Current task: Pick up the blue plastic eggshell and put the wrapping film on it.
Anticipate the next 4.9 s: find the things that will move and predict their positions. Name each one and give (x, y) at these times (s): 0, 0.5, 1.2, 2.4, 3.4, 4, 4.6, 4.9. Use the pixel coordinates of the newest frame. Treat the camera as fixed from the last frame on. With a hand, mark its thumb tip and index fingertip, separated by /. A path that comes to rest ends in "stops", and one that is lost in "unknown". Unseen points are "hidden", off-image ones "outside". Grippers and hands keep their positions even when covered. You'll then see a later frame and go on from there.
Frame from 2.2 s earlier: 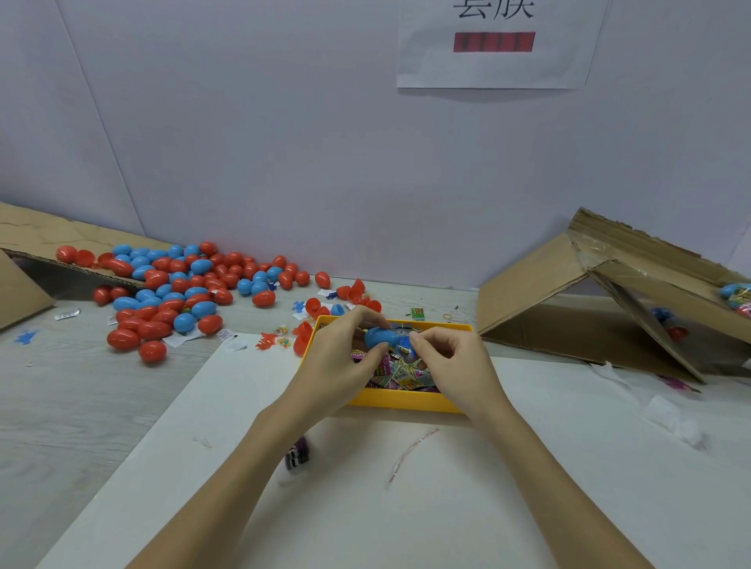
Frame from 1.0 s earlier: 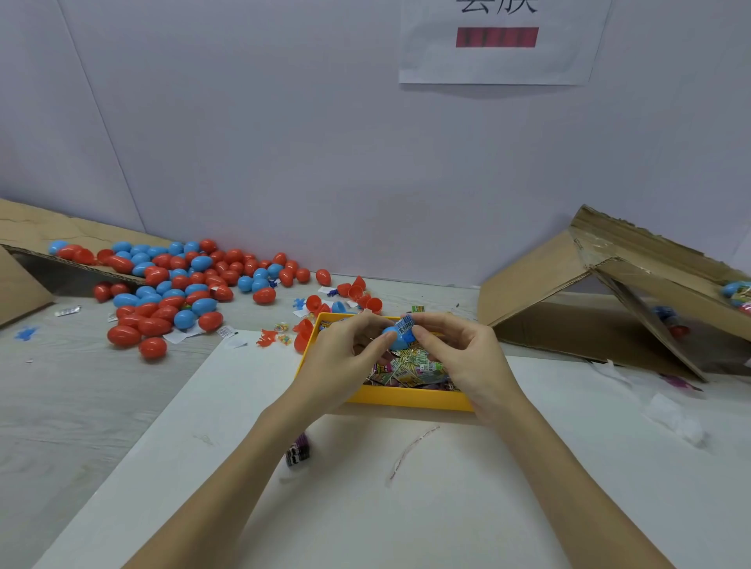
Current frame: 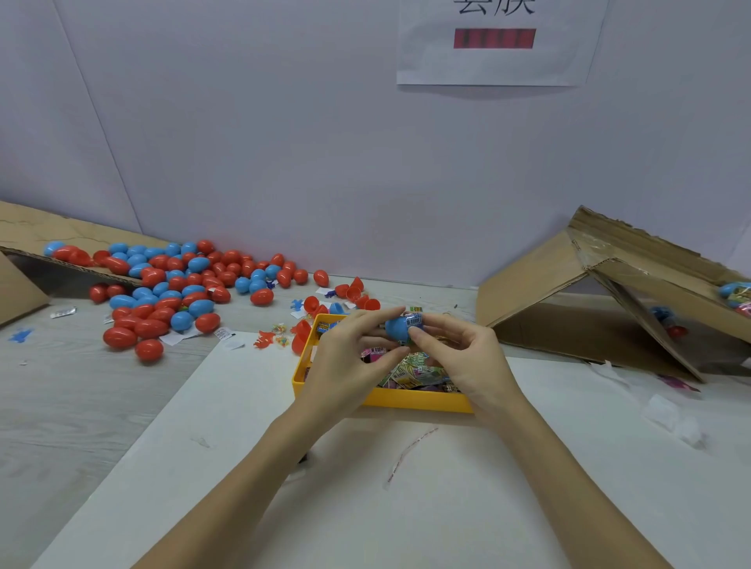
blue plastic egg: (400, 328) (397, 326) (403, 329) (410, 329) (391, 341) (404, 333) (402, 337) (399, 339)
blue printed wrapping film: (412, 321) (414, 324) (414, 333) (418, 336) hidden (407, 333) (404, 336) (401, 339)
left hand: (404, 349)/(403, 304) (401, 341)/(395, 305) (397, 344)/(401, 304) (402, 339)/(406, 302) (389, 352)/(396, 322) (390, 355)/(394, 320) (398, 366)/(401, 325) (388, 371)/(395, 328)
right hand: (414, 329)/(411, 312) (415, 326)/(405, 315) (418, 323)/(403, 322) (423, 323)/(405, 322) (399, 331)/(391, 325) (387, 342)/(391, 321) stops

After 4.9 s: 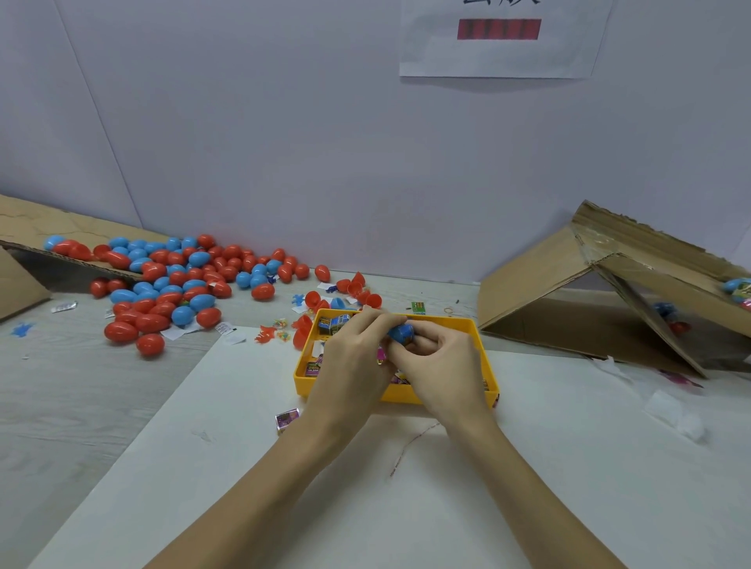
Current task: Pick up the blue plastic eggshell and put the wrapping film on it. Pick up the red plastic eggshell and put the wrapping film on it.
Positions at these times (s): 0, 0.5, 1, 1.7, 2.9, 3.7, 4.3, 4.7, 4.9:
blue plastic egg: (401, 334) (389, 325) (522, 233) hidden hidden hidden hidden hidden hidden
blue printed wrapping film: (404, 334) (393, 325) (521, 237) hidden hidden hidden hidden hidden hidden
red plastic egg: (263, 292) (263, 292) (263, 292) (263, 292) (379, 324) (389, 324) (393, 329) (355, 315) (354, 315)
left hand: (390, 365)/(398, 323) (402, 342)/(397, 308) (400, 332)/(393, 297) (362, 315)/(367, 311) (388, 320)/(376, 310) (392, 335)/(388, 306) (384, 328)/(390, 312) (363, 315)/(360, 299) (364, 316)/(358, 299)
right hand: (384, 339)/(392, 319) (403, 320)/(393, 315) (523, 244)/(502, 237) (430, 322)/(412, 327) (427, 323)/(409, 327) (407, 318)/(399, 315) (402, 325)/(398, 318) (391, 343)/(382, 342) (384, 346)/(379, 346)

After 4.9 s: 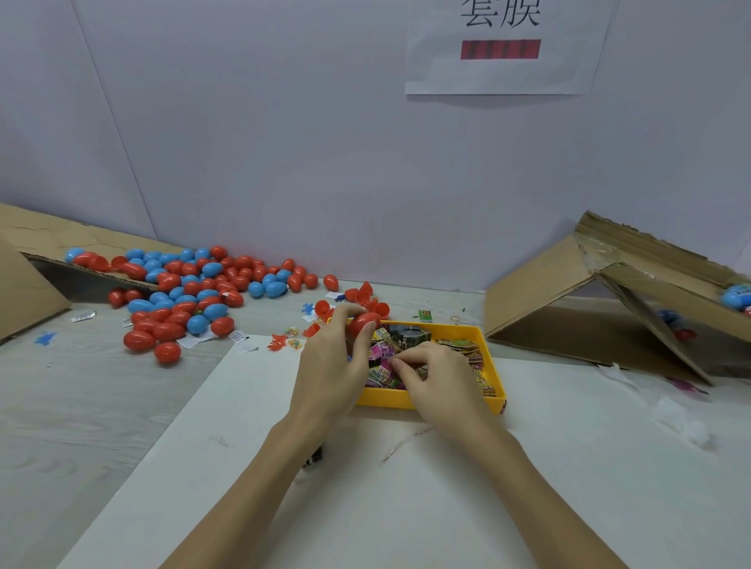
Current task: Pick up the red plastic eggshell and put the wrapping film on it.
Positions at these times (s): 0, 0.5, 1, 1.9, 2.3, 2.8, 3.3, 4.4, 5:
red plastic egg: (365, 324) (381, 330) (391, 337) (391, 345) (395, 335) (393, 335) (391, 335) (409, 319) (405, 326)
pink printed wrapping film: (387, 363) (410, 340) (411, 343) (405, 344) (410, 332) (405, 326) (404, 330) (417, 330) (409, 336)
left hand: (374, 324)/(369, 308) (388, 329)/(385, 314) (386, 329)/(390, 318) (395, 339)/(397, 328) (398, 340)/(394, 315) (397, 334)/(396, 317) (398, 337)/(394, 315) (406, 329)/(411, 294) (393, 325)/(415, 305)
right hand: (393, 353)/(388, 353) (411, 345)/(414, 337) (420, 332)/(411, 347) (413, 333)/(403, 340) (409, 340)/(408, 324) (410, 337)/(409, 318) (407, 340)/(406, 318) (422, 306)/(394, 315) (412, 317)/(392, 323)

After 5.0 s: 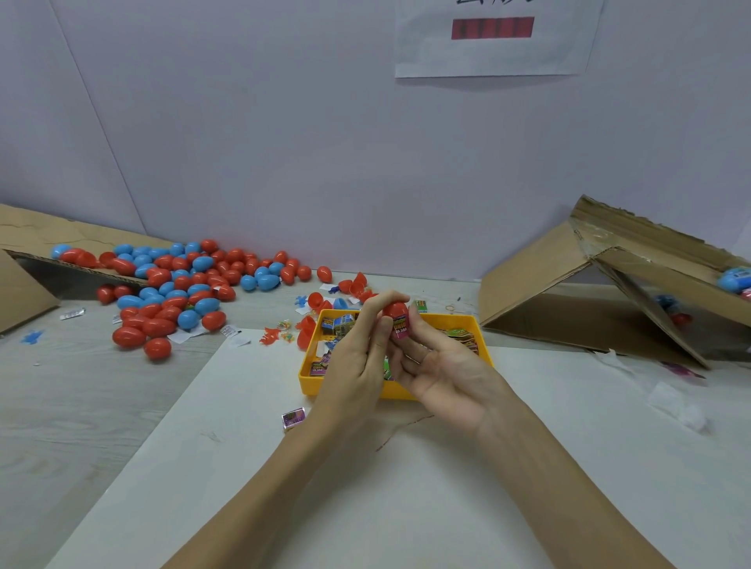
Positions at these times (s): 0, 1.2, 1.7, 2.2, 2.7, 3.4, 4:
red plastic egg: (395, 316) (393, 333) (400, 329) (400, 334) (404, 330) (399, 329) (410, 324)
left hand: (385, 316)/(406, 295) (381, 348)/(398, 315) (390, 346)/(395, 312) (394, 352)/(397, 318) (391, 351)/(396, 314) (397, 352)/(397, 315) (409, 346)/(392, 303)
right hand: (404, 307)/(384, 313) (376, 338)/(384, 315) (381, 334)/(395, 312) (380, 339)/(392, 320) (382, 338)/(394, 318) (384, 328)/(393, 312) (428, 322)/(416, 319)

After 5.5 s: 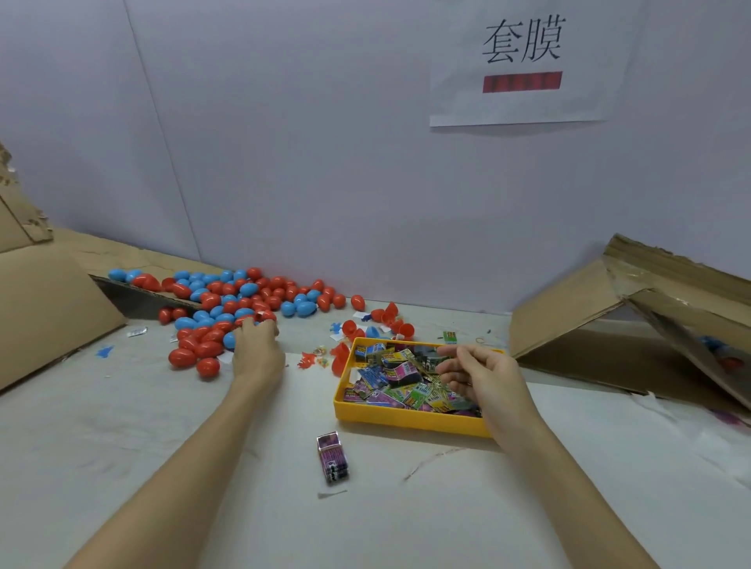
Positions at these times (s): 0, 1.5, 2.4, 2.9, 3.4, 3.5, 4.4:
red plastic egg: (264, 318) (404, 350) (399, 364) (392, 364) (395, 363) (399, 369) (417, 364)
left hand: (269, 344)/(272, 332) (395, 342)/(411, 331) (420, 366)/(424, 355) (418, 361)/(417, 354) (409, 354)/(418, 341) (422, 370)/(423, 351) (421, 360)/(420, 342)
right hand: (460, 350)/(439, 353) (429, 372)/(431, 369) (430, 374)/(422, 366) (424, 369)/(424, 360) (442, 355)/(434, 365) (439, 357)/(434, 358) (442, 349)/(430, 359)

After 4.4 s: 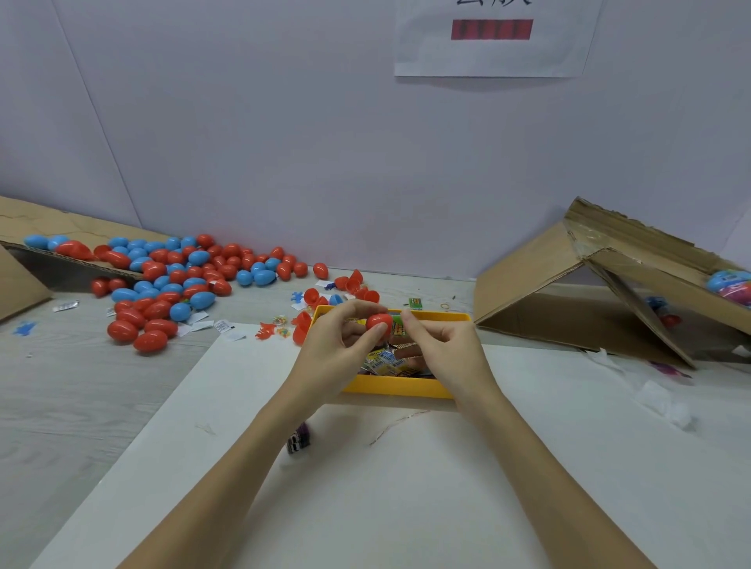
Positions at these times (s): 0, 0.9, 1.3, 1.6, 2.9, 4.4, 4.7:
red plastic egg: (380, 325) (379, 322) (381, 315) (390, 308) (389, 312) (384, 322) (391, 323)
left hand: (385, 323)/(384, 306) (382, 322)/(381, 302) (392, 330)/(379, 283) (391, 322)/(391, 282) (391, 315)/(397, 293) (389, 329)/(392, 303) (389, 340)/(398, 314)
right hand: (407, 312)/(394, 323) (399, 322)/(400, 306) (400, 317)/(396, 304) (404, 306)/(394, 303) (404, 301)/(382, 307) (395, 320)/(389, 304) (389, 333)/(387, 312)

